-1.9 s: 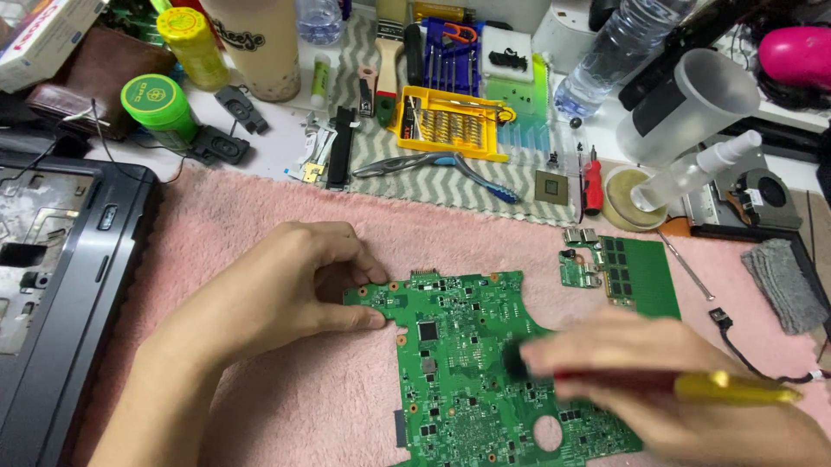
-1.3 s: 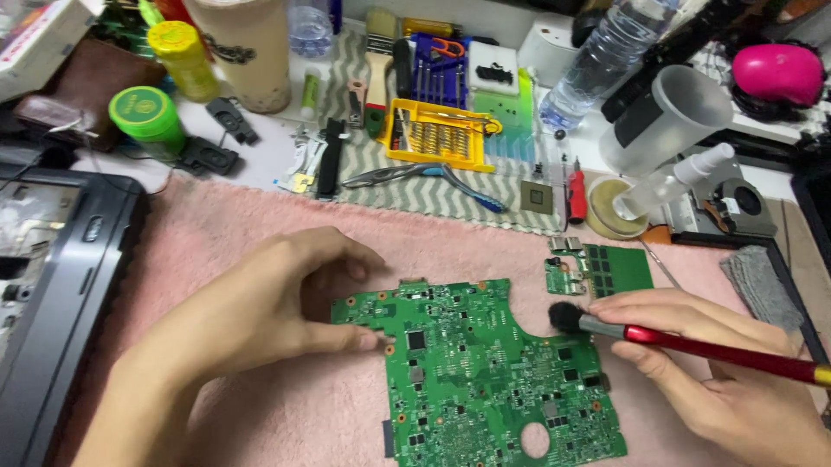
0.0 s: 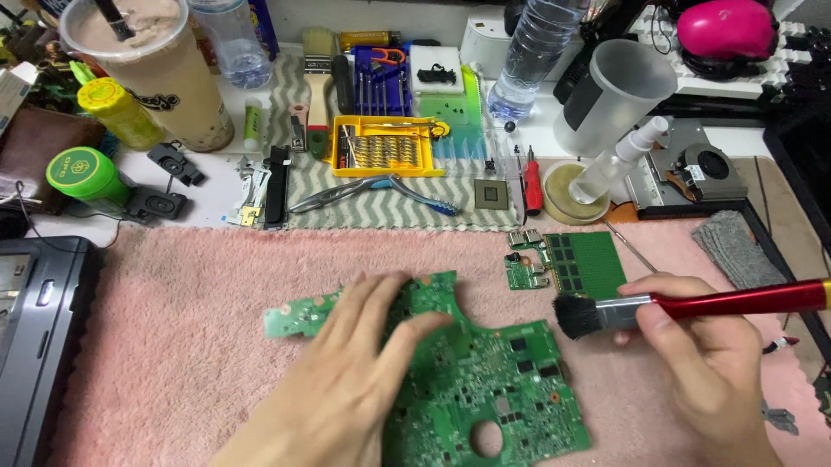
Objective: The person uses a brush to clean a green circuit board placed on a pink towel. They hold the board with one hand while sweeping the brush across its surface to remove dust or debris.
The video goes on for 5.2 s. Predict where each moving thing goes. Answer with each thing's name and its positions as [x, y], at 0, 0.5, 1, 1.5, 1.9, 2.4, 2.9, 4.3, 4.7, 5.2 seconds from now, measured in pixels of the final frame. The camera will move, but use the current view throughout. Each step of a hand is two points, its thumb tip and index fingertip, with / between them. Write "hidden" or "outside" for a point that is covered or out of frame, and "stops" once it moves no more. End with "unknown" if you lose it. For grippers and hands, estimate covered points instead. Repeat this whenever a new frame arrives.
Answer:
red and yellow handled brush: [701, 305] [641, 342] [533, 398] [522, 384] [528, 404] [540, 417] [559, 383] [620, 336] [630, 349] [594, 351]
large green circuit board: [439, 376] [402, 371] [394, 373] [396, 374] [398, 372] [401, 375] [403, 369] [416, 367] stops
left hand: [422, 432]/[444, 319] outside/[414, 312] outside/[412, 278] outside/[414, 278] outside/[416, 276] outside/[417, 276] outside/[418, 274] outside/[423, 276] stops
right hand: [648, 310]/[627, 293] [578, 349]/[557, 316] [464, 385]/[445, 359] [462, 375]/[446, 363] [472, 414]/[443, 377] [469, 419]/[453, 400] [479, 382]/[457, 358] [563, 362]/[530, 344] [558, 360]/[523, 334] [543, 364]/[513, 337]

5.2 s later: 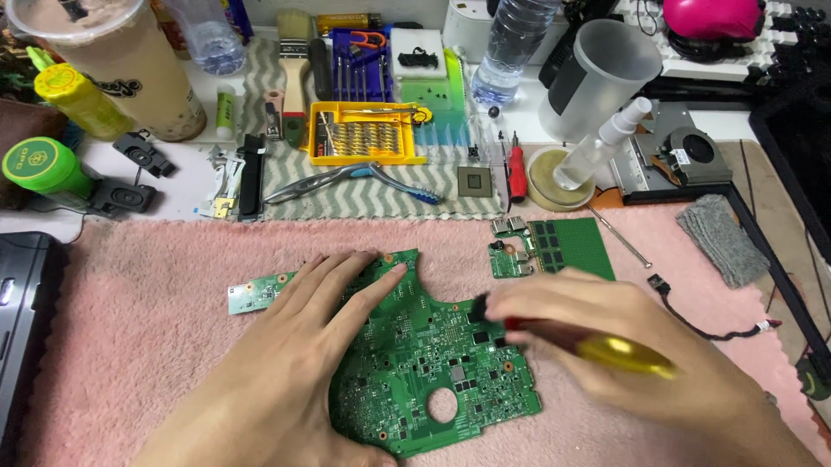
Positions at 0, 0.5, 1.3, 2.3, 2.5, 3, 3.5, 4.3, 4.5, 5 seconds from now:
red and yellow handled brush: [571, 337] [533, 340] [502, 394] [555, 333] [541, 357] [531, 396] [532, 426] [569, 383] [565, 384] outside
large green circuit board: [396, 359] [395, 357] [393, 358] [388, 360] [387, 360] [387, 360] [386, 362] [378, 365] [376, 367] [384, 364]
right hand: [521, 352]/[490, 325] [494, 354]/[474, 332] [460, 371]/[435, 350] [469, 352]/[444, 330] [455, 374]/[433, 349] [453, 399]/[437, 379] [472, 436]/[460, 432] [477, 380]/[454, 357] [480, 390]/[456, 369] outside/[455, 432]

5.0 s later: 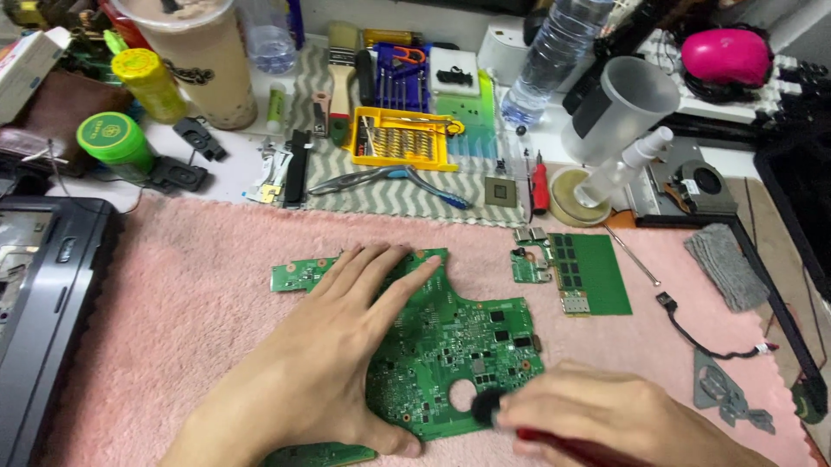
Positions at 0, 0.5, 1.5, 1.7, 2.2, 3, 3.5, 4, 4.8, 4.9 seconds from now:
red and yellow handled brush: [584, 449] [613, 440] [628, 399] [617, 441] [615, 343] [656, 420] [652, 416] [611, 433] [636, 311] [632, 299]
right hand: [517, 448]/[491, 411] [534, 426]/[502, 397] [522, 397]/[504, 375] [522, 426]/[502, 398] [538, 350]/[513, 328] [557, 416]/[532, 392] [557, 418]/[538, 401] [536, 430]/[515, 414] [533, 320]/[545, 335] [531, 317]/[551, 335]

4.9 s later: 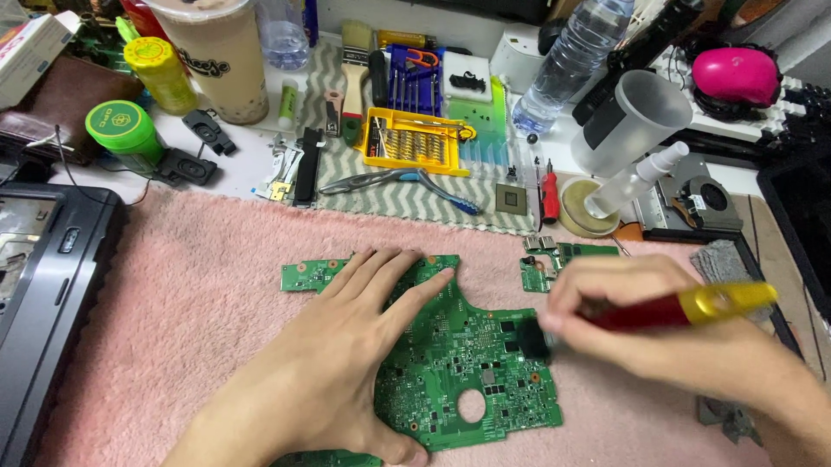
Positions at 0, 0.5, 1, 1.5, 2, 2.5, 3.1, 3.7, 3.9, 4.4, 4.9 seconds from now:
red and yellow handled brush: [649, 313] [627, 295] [610, 306] [585, 298] [565, 291] [538, 312] [559, 396] [599, 428] [595, 409] [611, 381] [595, 320]
left hand: outside/[451, 275] outside/[449, 273] outside/[450, 273] [476, 437]/[512, 412] unknown
right hand: [545, 327]/[564, 345] [524, 306]/[542, 327] [510, 335]/[541, 369] [492, 321]/[526, 358] [475, 305]/[489, 350] [473, 331]/[527, 364] [489, 407]/[545, 452] [505, 416]/[531, 442] [501, 407]/[533, 438] [512, 384]/[547, 416] [501, 311]/[520, 348]

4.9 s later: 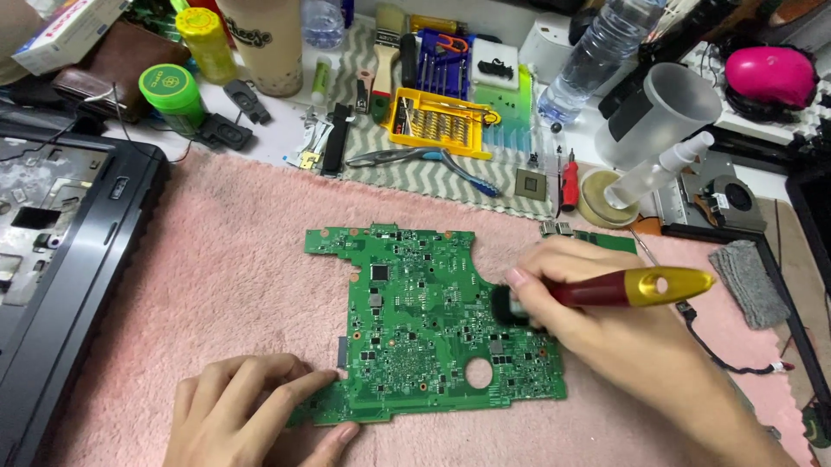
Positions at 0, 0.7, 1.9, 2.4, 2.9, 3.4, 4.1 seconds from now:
red and yellow handled brush: [604, 291] [618, 287] [618, 301] [623, 370] [659, 384] [644, 372] [672, 375]
right hand: [513, 278]/[528, 316] [525, 266]/[540, 302] [524, 285]/[550, 333] [522, 360]/[566, 393] [540, 354]/[548, 383] [542, 337]/[573, 379] [569, 350]/[597, 390]

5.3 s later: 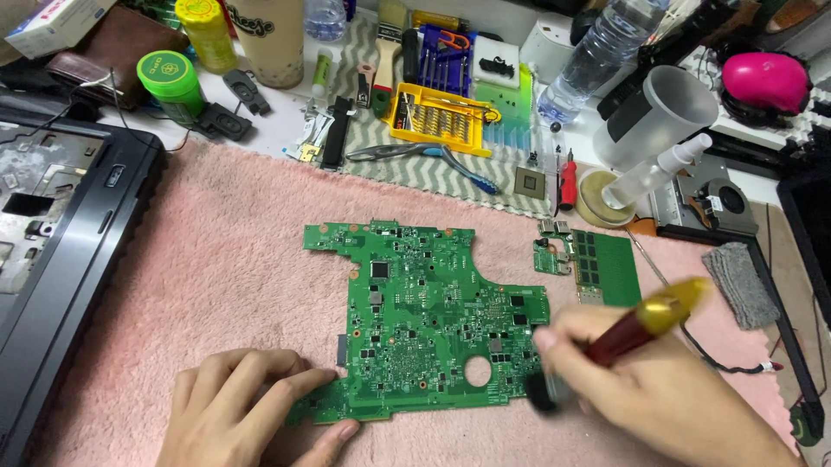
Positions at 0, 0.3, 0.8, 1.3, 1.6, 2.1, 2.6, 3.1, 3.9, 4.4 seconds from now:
red and yellow handled brush: [621, 339] [660, 289] [655, 291] [616, 263] [615, 295] [619, 320] [640, 372] [694, 373] [656, 349] [727, 333]
large green circuit board: [432, 323] [433, 323] [433, 322] [432, 323] [432, 323] [433, 323] [433, 324] [439, 326] [436, 341] [456, 345]
left hand: [357, 416]/[331, 372] [358, 418]/[330, 372] [356, 418]/[327, 372] [359, 419]/[331, 372] [356, 421]/[331, 372] [357, 426]/[331, 376] [356, 432]/[332, 376] [362, 447]/[332, 373] [331, 413]/[330, 378] [359, 364]/[358, 278]
right hand: [540, 343]/[571, 385] [577, 279]/[591, 319] [542, 274]/[533, 284] [550, 249]/[563, 293] [554, 273]/[581, 317] [565, 299]/[574, 338] [554, 345]/[595, 382] [620, 337]/[611, 316] [586, 376]/[574, 360] [663, 349]/[636, 353]

